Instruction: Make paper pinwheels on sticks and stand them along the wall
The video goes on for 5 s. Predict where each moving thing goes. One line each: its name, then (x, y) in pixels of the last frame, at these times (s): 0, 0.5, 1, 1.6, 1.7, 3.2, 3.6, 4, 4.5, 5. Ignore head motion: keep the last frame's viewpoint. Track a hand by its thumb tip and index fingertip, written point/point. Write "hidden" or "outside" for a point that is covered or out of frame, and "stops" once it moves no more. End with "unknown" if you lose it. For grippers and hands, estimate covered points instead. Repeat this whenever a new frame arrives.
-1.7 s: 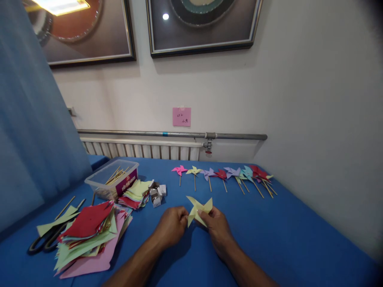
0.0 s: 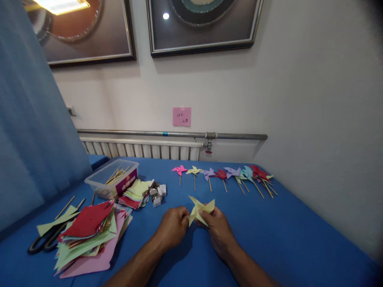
pale yellow paper pinwheel on a stick: (201, 210) (201, 210) (200, 210) (186, 189) (186, 189) (186, 194) stops
left hand: (186, 217)/(189, 223) (188, 217)/(190, 224) (187, 220)/(188, 225) (186, 204)/(185, 209) (188, 204)/(186, 209) (181, 198)/(179, 204) (182, 200)/(180, 205) (181, 198)/(179, 202) (192, 208)/(186, 210) (186, 204)/(183, 208)
right hand: (198, 206)/(200, 205) (199, 207)/(201, 204) (198, 206)/(199, 205) (190, 211)/(192, 219) (188, 215)/(189, 222) (187, 220)/(188, 225) (187, 220)/(188, 224) (189, 216)/(190, 222) (186, 216)/(189, 224) (188, 218)/(190, 224)

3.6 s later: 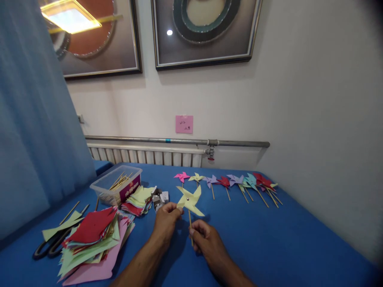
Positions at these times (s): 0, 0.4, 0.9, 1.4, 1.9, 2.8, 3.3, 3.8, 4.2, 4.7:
pale yellow paper pinwheel on a stick: (189, 202) (192, 199) (190, 201) (191, 201) (189, 201) (190, 200) (191, 199) (196, 197) (202, 197) (201, 197)
left hand: (184, 207)/(182, 213) (183, 205)/(181, 209) (195, 216)/(189, 218) (188, 212)/(186, 216) (189, 213)/(185, 220) (182, 206)/(179, 210) (182, 206)/(179, 211) (194, 222)/(191, 230) stops
right hand: (190, 229)/(190, 233) (191, 225)/(192, 231) (188, 224)/(191, 233) (191, 226)/(192, 232) (190, 227)/(191, 233) (191, 227)/(191, 233) (192, 224)/(192, 230) (194, 220)/(194, 227) (196, 218)/(194, 224) (196, 219)/(193, 223)

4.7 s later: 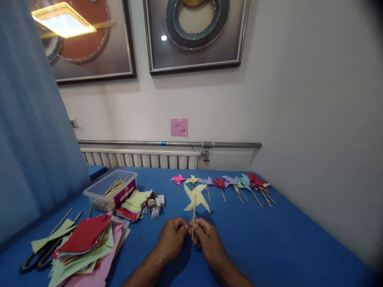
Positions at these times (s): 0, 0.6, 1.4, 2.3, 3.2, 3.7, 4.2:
pale yellow paper pinwheel on a stick: (196, 199) (191, 199) (186, 201) (176, 198) (177, 198) (181, 197) (239, 175)
left hand: (187, 225)/(188, 233) (186, 225)/(187, 232) (191, 223)/(188, 225) (186, 215)/(183, 221) (189, 216)/(185, 223) (189, 217)/(185, 223) (193, 227)/(188, 232)
right hand: (192, 221)/(188, 225) (190, 223)/(192, 230) (188, 227)/(188, 235) (188, 232)/(189, 236) (190, 232)/(189, 233) (192, 231)/(191, 233) (250, 197)/(245, 199)

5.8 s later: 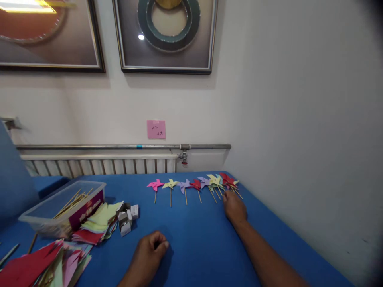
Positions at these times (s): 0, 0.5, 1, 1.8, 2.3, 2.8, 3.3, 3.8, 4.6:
pale yellow square paper sheet: (104, 214) (104, 214) (110, 208) (106, 211) (107, 211) (108, 211) (105, 212) (106, 202) (158, 234)
left hand: (166, 241)/(163, 249) (158, 230)/(157, 243) (110, 217)/(110, 216) (103, 223)/(103, 221) (103, 225)/(104, 227) (98, 225)/(101, 226) (93, 215)/(94, 216) (100, 208)/(101, 211) (156, 224)/(155, 230)
right hand: (224, 195)/(223, 196) (157, 267)/(162, 275) (148, 268)/(153, 284) (151, 257)/(159, 272) (154, 252)/(160, 268) (154, 254)/(160, 268) (154, 253)/(160, 268) (155, 250)/(161, 265) (167, 242)/(155, 227)

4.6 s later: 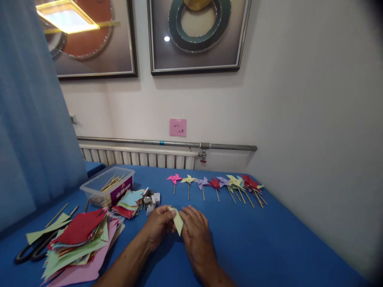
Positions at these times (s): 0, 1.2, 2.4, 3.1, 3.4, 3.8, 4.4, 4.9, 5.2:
pale yellow square paper sheet: (177, 220) (186, 227) (185, 224) (184, 224) (186, 224) (184, 223) (185, 223) (183, 224) (183, 225)
left hand: (177, 210)/(176, 215) (175, 216)/(180, 220) (182, 213)/(178, 222) (182, 215)/(176, 223) (182, 215)/(176, 223) (182, 215)/(177, 222) (184, 216)/(178, 223) (182, 219)/(176, 222) (182, 220)/(176, 223)
right hand: (186, 228)/(176, 213) (185, 215)/(182, 217) (184, 218)/(184, 216) (183, 218)/(179, 222) (183, 220)/(183, 218) (184, 219)/(182, 217) (183, 219)/(182, 218) (182, 220)/(181, 217) (189, 212)/(187, 215)

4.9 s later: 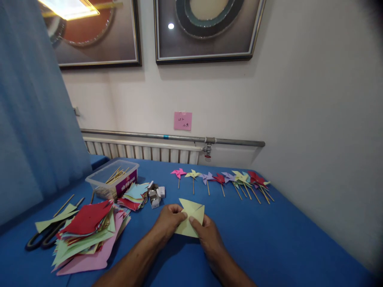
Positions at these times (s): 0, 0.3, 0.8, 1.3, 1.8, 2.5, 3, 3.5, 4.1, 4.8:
right hand: (189, 215)/(187, 211) (197, 206)/(194, 210) (195, 208)/(196, 212) (192, 211)/(192, 213) (192, 210)/(190, 214) (190, 212)/(189, 216) (189, 212)/(187, 214) (190, 210)/(188, 212) (190, 212)/(188, 213) (195, 209)/(192, 210)

